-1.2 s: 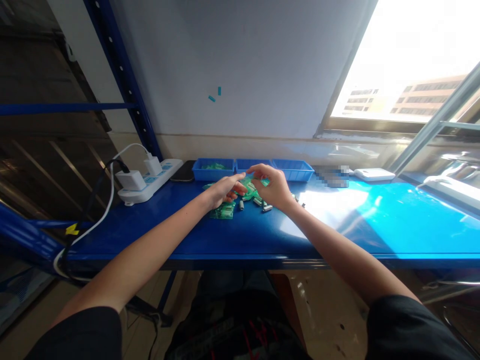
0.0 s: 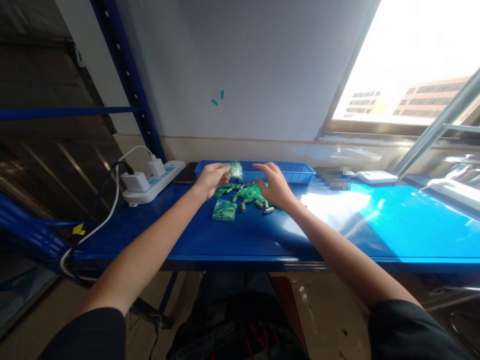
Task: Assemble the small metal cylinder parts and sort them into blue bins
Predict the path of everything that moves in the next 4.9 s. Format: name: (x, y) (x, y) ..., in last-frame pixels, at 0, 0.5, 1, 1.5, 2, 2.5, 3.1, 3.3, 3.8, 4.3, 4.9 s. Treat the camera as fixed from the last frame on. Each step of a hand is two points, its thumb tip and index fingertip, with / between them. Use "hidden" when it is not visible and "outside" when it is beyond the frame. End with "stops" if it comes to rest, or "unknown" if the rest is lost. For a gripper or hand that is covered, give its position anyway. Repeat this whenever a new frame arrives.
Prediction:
small green plastic parts bag: (234, 171) (217, 169) stops
small green plastic parts bag: hidden (261, 192) (262, 187) (253, 178) (251, 182) (252, 181) (251, 182) (250, 183) (249, 180) (249, 177) (254, 178)
left hand: (231, 167)/(228, 170) (249, 189)/(248, 183) (251, 197)/(252, 194) (248, 178)/(247, 177) (249, 176)/(246, 179) (251, 185)/(249, 188) (248, 187)/(246, 188) (248, 186)/(244, 190) (246, 188)/(248, 190) (244, 172)/(243, 187) (253, 186)/(256, 181)
right hand: (259, 181)/(251, 167) (269, 183)/(266, 180) (271, 182)/(266, 173) (260, 175)/(258, 171) (254, 178)/(261, 184) (254, 176)/(258, 181) (249, 189)/(250, 182) (248, 191)/(249, 177) (249, 188)/(250, 173) (256, 181)/(256, 180) (255, 172)/(253, 180)

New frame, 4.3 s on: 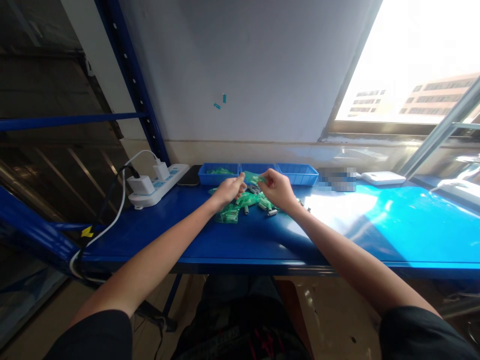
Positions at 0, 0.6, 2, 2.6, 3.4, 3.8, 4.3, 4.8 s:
small green plastic parts bag: (252, 179) (257, 180) (221, 171) (221, 171) (221, 171) hidden hidden hidden
small green plastic parts bag: hidden hidden (272, 197) (278, 194) (254, 177) (252, 184) (257, 183) (255, 176)
left hand: (247, 174)/(246, 189) (257, 189)/(259, 183) (256, 200)/(254, 195) (236, 190)/(237, 184) (249, 175)/(246, 184) (248, 177)/(246, 180) (255, 187)/(258, 187) (248, 172)/(250, 186)
right hand: (259, 183)/(259, 182) (258, 175)/(256, 182) (276, 189)/(274, 186) (283, 185)/(275, 180) (258, 178)/(260, 182) (267, 182)/(254, 179) (258, 174)/(259, 186) (259, 179)/(264, 175)

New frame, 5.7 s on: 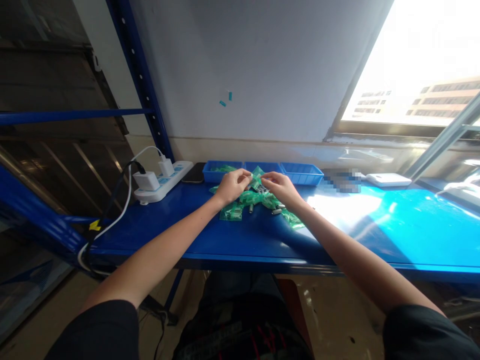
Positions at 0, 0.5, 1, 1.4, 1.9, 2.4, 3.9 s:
small green plastic parts bag: (256, 177) (256, 175) (229, 159) (229, 167) stops
small green plastic parts bag: hidden hidden (222, 191) (222, 191) hidden hidden (253, 185)
left hand: (252, 179)/(253, 179) (249, 168)/(252, 182) (225, 160)/(224, 163) (229, 172)/(228, 172) (231, 178)/(226, 173) (236, 185)/(228, 185) (248, 182)/(249, 182)
right hand: (261, 179)/(261, 181) (264, 179)/(258, 177) (262, 182)/(256, 176) (258, 186)/(255, 182) (257, 190)/(253, 185) (268, 187)/(257, 184) (263, 191)/(265, 187)

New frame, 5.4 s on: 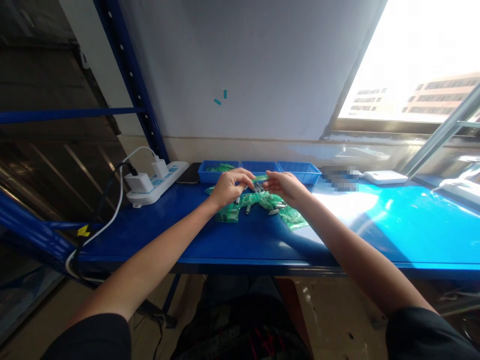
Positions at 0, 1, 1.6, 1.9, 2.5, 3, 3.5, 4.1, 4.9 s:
small green plastic parts bag: (259, 179) (206, 157) (219, 169) stops
small green plastic parts bag: (265, 201) (265, 201) (265, 201) (264, 197) (264, 180) (255, 183) (258, 177) (253, 178) (252, 180)
left hand: (249, 182)/(253, 189) (209, 163)/(206, 162) (226, 171)/(219, 167) (228, 175)/(219, 171) (256, 185)/(255, 180) (246, 177)/(248, 174) (244, 181)/(250, 182) (249, 172)/(247, 178) (248, 171)/(247, 181)
right hand: (265, 173)/(264, 180) (262, 183)/(257, 178) (254, 196)/(251, 188) (260, 207)/(251, 188) (263, 186)/(265, 165) (260, 174)/(256, 181) (263, 178)/(264, 165) (263, 185)/(256, 178) (263, 187)/(251, 181)

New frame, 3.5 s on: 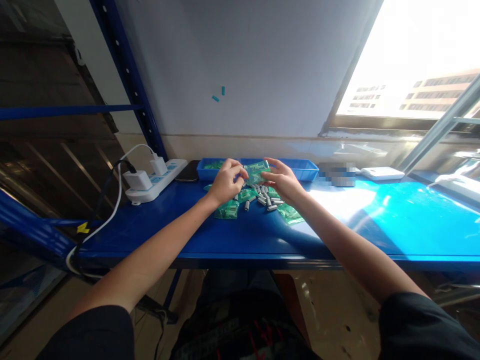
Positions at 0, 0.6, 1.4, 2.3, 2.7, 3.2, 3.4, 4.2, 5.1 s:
small green plastic parts bag: (256, 173) (250, 174) (250, 177) (250, 175) (257, 176) (246, 176) (255, 172) (220, 154) (219, 169)
left hand: (242, 178)/(248, 179) (247, 169)/(245, 174) (246, 168)/(246, 177) (245, 166)/(246, 177) (249, 182)/(254, 180) (241, 165)/(242, 173) (249, 176)/(250, 172) (218, 155)/(217, 159) (258, 202)/(256, 191)
right hand: (260, 174)/(261, 162) (261, 182)/(254, 174) stops

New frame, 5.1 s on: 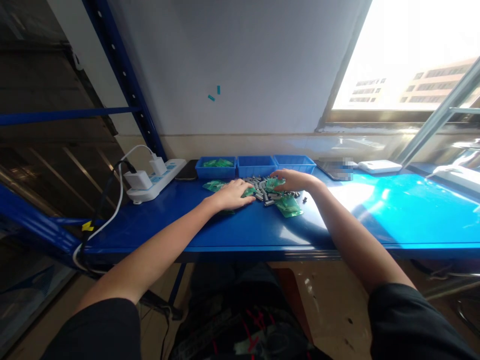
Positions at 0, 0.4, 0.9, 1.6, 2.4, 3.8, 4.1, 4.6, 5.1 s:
small green plastic parts bag: (288, 206) (288, 206) (275, 184) (242, 181) (235, 170) (237, 168) (243, 171) (234, 173) (222, 163)
left hand: (255, 197)/(253, 187) (251, 195)/(249, 188) (253, 188)/(251, 185) (254, 182)/(246, 180) (239, 172)/(239, 171) (233, 161)/(237, 173) (241, 173)/(241, 171) (232, 168)/(231, 176) (209, 152)/(207, 163)
right hand: (275, 190)/(270, 178) (282, 193)/(280, 182) (277, 179)/(276, 179) (247, 163)/(249, 180) (244, 178)/(240, 174) (249, 170)/(242, 170) (249, 170)/(246, 176) (247, 178)/(236, 174) (250, 176)/(246, 174)

